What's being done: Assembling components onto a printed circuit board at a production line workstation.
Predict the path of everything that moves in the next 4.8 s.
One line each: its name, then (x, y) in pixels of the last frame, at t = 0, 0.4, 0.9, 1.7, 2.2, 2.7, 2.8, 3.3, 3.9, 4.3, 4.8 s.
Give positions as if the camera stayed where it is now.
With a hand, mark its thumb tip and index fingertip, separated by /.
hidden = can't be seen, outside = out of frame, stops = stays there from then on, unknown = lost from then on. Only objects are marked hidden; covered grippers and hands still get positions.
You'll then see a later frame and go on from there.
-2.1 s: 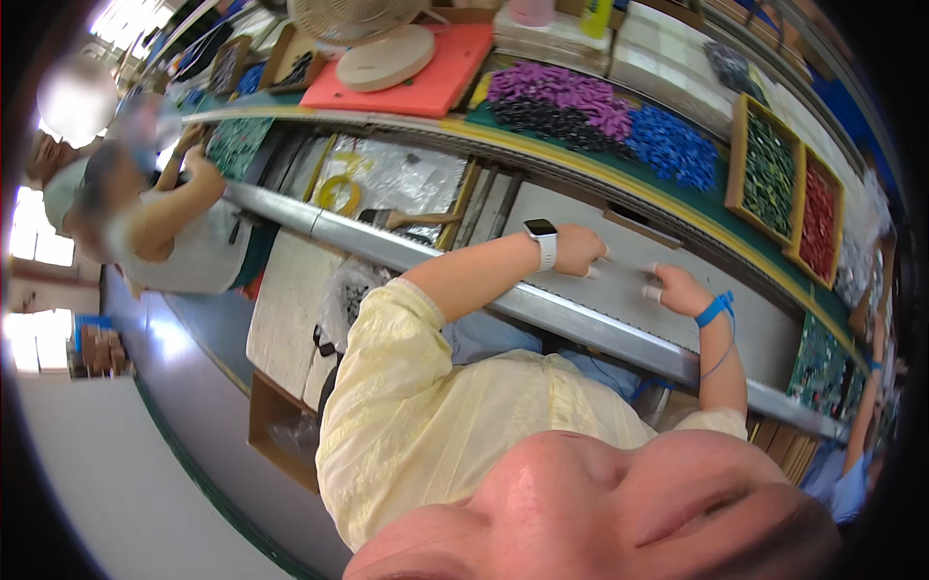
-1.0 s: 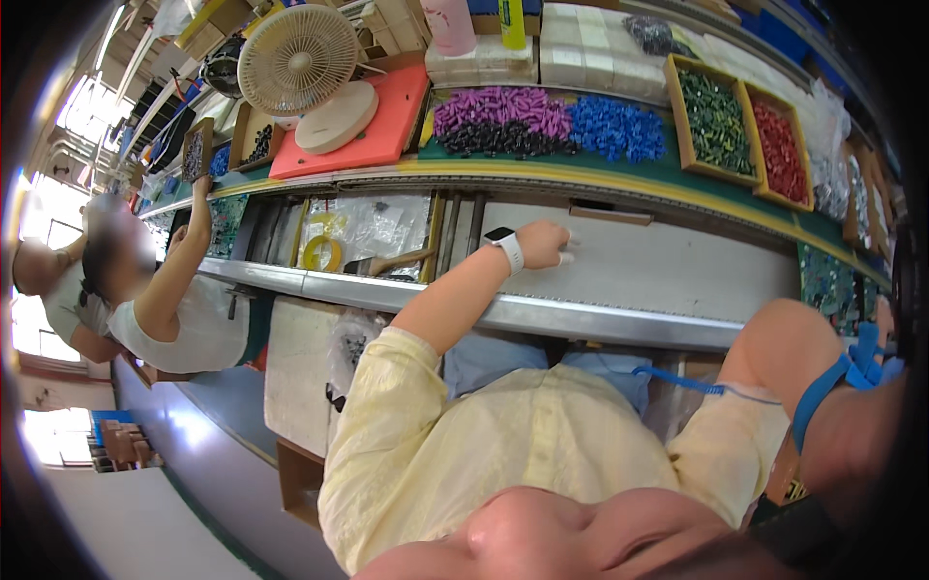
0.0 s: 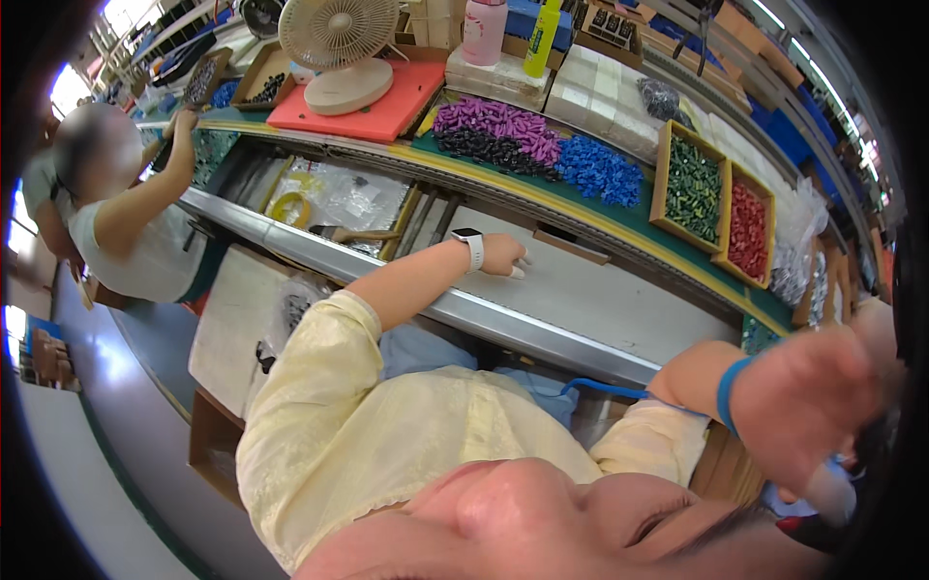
left hand: (519, 278)/(523, 262) (525, 275)/(531, 262) (528, 284)/(533, 271) (525, 288)/(526, 274) (526, 287)/(530, 271) (518, 284)/(534, 267) (515, 286)/(533, 269) (516, 281)/(532, 260) (530, 284)/(535, 269) (537, 284)/(543, 266) (527, 276)/(535, 259)

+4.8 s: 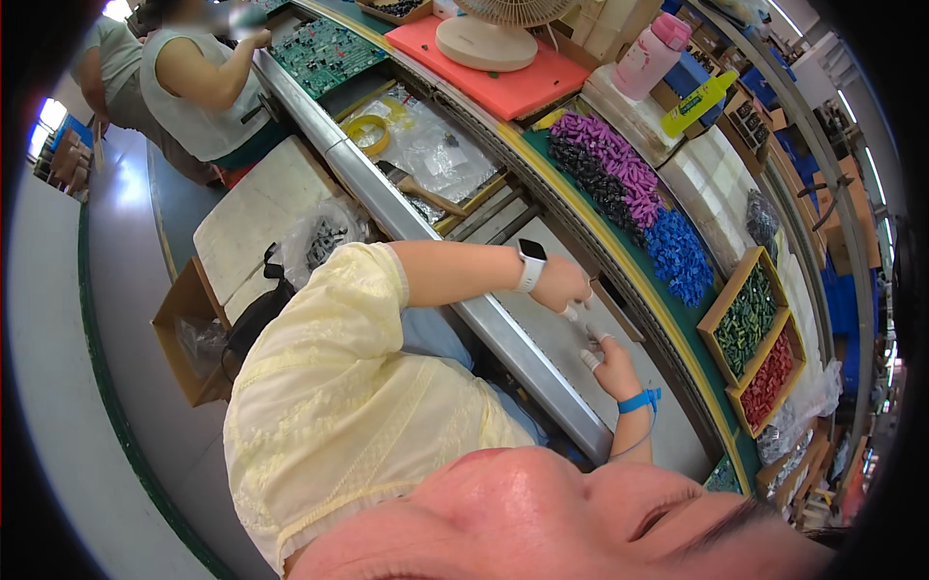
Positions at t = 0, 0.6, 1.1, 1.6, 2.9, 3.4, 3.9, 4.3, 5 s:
green printed circuit board: (325, 55) (356, 80) (355, 77) (377, 93) (450, 166) (460, 169) (461, 171) (486, 208) (499, 220)
left hand: (569, 319)/(583, 306) (322, 75)/(322, 62) (346, 68)/(329, 63) (362, 80)/(347, 72) (363, 80)/(369, 56) (356, 116)/(345, 101) (380, 119)/(367, 104) (401, 133)/(387, 130) (595, 195)/(604, 182)
right hand: (584, 357)/(590, 328) (602, 335)/(610, 314) (607, 335)/(614, 319) (602, 336)/(608, 319) (599, 341)/(607, 324) (596, 343)/(603, 324) (599, 344)/(606, 324) (611, 339)/(618, 320) (620, 324)/(625, 308)

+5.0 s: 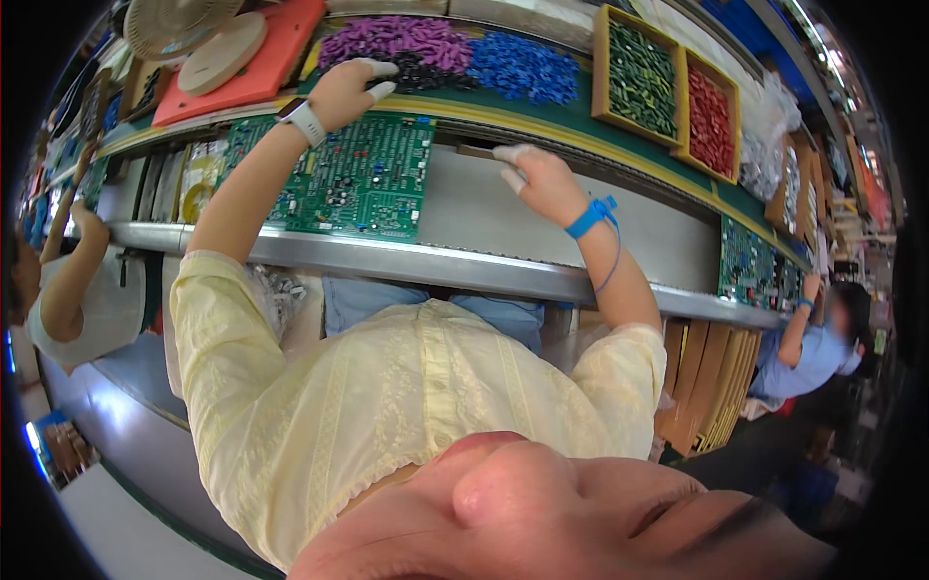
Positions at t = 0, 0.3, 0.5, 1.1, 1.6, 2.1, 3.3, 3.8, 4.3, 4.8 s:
blue capacitor: hidden hidden (510, 99) (415, 157) (382, 154) (385, 160) (391, 172) stops
blue capacitor: hidden hidden hidden (509, 77) (482, 57) (375, 105) (360, 143) (383, 161) (387, 164) hidden
black capacitor: hidden hidden hidden hidden hidden hidden hidden (506, 93) (482, 91) (393, 139)
left hand: (391, 84)/(393, 67) (484, 82)/(487, 74) (488, 91)/(494, 86) (488, 84)/(495, 80) (474, 60)/(485, 55) (371, 105)/(383, 96) (361, 145)/(368, 135) (379, 159)/(387, 152) (383, 164)/(395, 152) (372, 42)/(370, 36)
right hand: (508, 170)/(501, 153) (510, 101)/(512, 96) (508, 105)/(510, 102) (425, 163)/(420, 159) (392, 157)/(387, 153) (398, 158)/(390, 155) (420, 137)/(413, 129) (505, 95)/(505, 90) (479, 98)/(473, 87) (398, 142)/(392, 136)

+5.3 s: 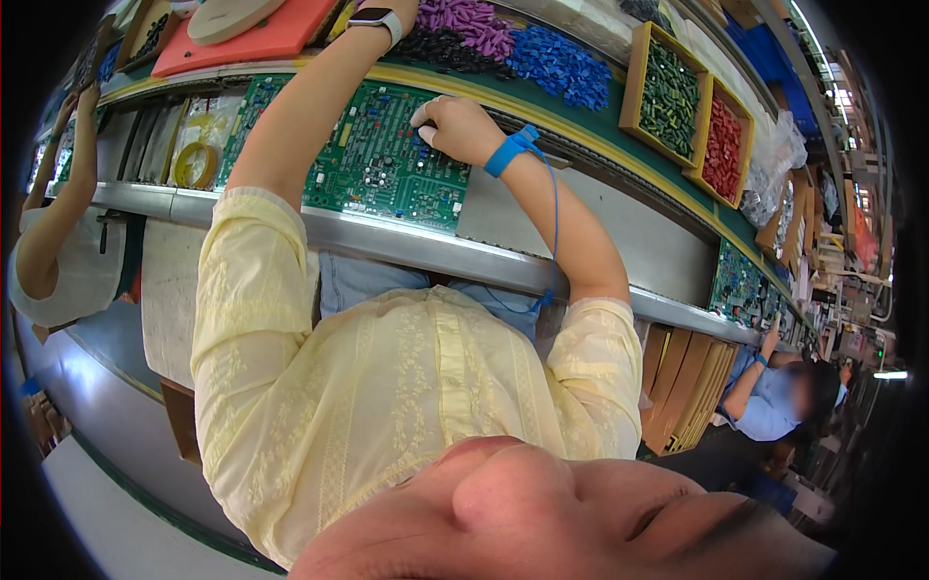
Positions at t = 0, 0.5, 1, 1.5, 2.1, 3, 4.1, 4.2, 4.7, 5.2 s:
purple capacitor: hidden hidden (395, 11) (333, 151) (341, 195) (342, 197) (353, 204) stops
red capacitor: hidden hidden hidden hidden (653, 143) (449, 222) (451, 216) (451, 215) (460, 217) (460, 217)
left hand: (399, 6)/outside (389, 11)/(397, 3) (387, 17)/(393, 9) (331, 161)/(335, 149) (333, 200)/(338, 192) (338, 200)/(344, 195) (246, 154)/(237, 119) (237, 154)/(223, 120) (240, 154)/(225, 129) (274, 114)/(263, 73)
right hand: (425, 130)/(419, 124) (425, 130)/(416, 127) (525, 94)/(518, 70) (704, 159)/(712, 157) (646, 141)/(651, 125) (470, 224)/(465, 209) (470, 215)/(467, 199) (470, 215)/(467, 200) (637, 119)/(648, 112) (656, 102)/(660, 96)

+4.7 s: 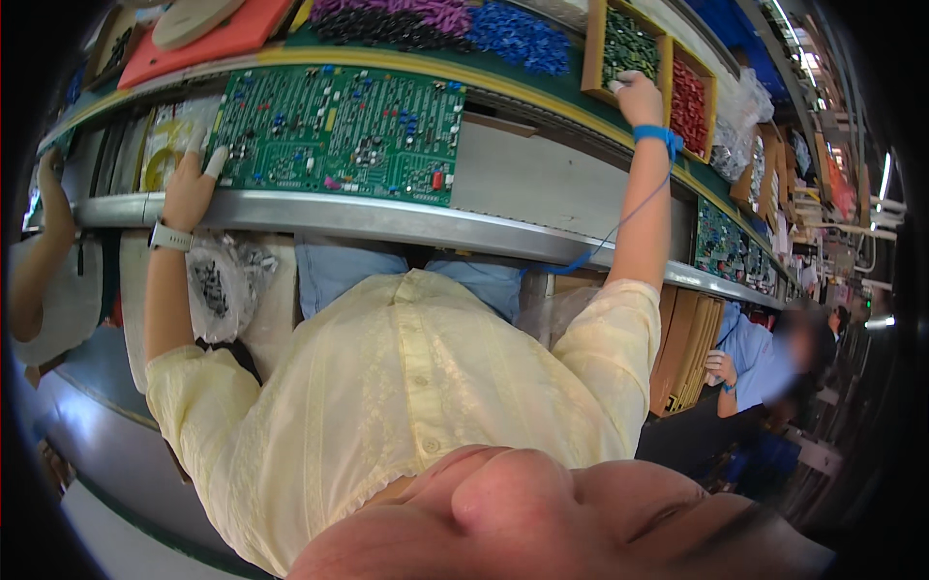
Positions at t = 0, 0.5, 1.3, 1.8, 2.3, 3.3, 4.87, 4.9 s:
green printed circuit board: (337, 130) (338, 128) (359, 135) stops
dark green capacitor: hidden hidden (415, 122) (357, 132) (373, 143) hidden hidden hidden
dark green capacitor: hidden (623, 70) (424, 116) (407, 122) (409, 134) (419, 134) (424, 127) (424, 128)
left hand: (217, 154)/(199, 131) (252, 105)/(239, 66) (413, 134)/(420, 99) (353, 133)/(365, 124) (368, 147)/(377, 137) (193, 224)/(189, 206) (186, 274)/(183, 266) (183, 268)/(178, 259)
right hand: (604, 85)/(614, 79) (620, 70)/(623, 63) (428, 123)/(423, 111) (409, 133)/(403, 118) (409, 141)/(406, 132) (421, 138)/(419, 131) (426, 133)/(424, 123) (427, 135)/(425, 124)

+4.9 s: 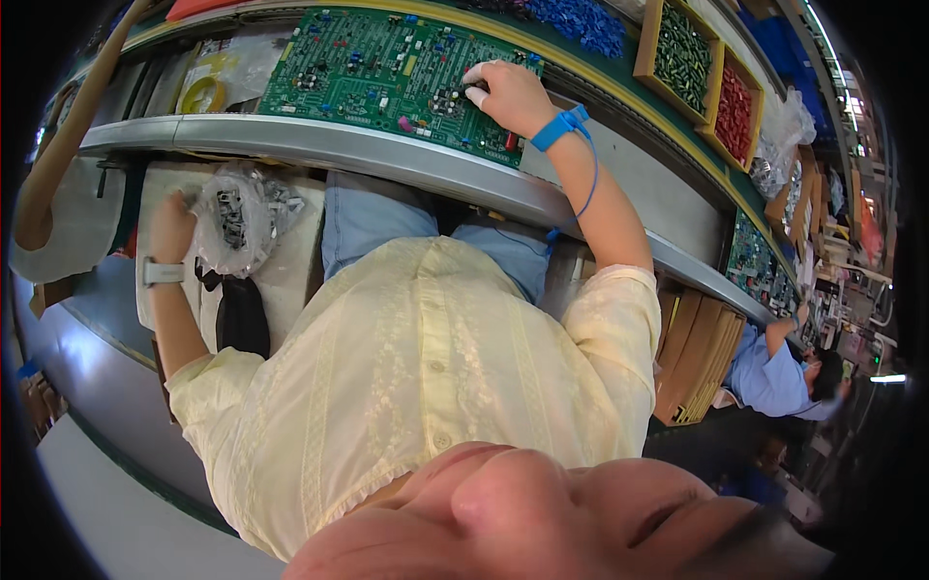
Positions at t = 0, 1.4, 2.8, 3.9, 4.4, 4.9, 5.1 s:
small gray component: hidden (394, 116) (405, 116) (414, 129) stops
gray rectangular block component: hidden hidden hidden (534, 132) (517, 127) stops
left hand: (203, 198)/(199, 188) (395, 118)/(404, 110) (403, 117)/(413, 109) (409, 127)/(421, 119) (322, 77)/(334, 42) (276, 82)/(273, 56) (290, 82)/(284, 57)
right hand: (471, 92)/(471, 82) (624, 328)/(624, 327) (617, 333)/(619, 337) (539, 152)/(537, 124) (516, 139)/(512, 115) (515, 141)/(509, 115) (517, 138)/(512, 108)

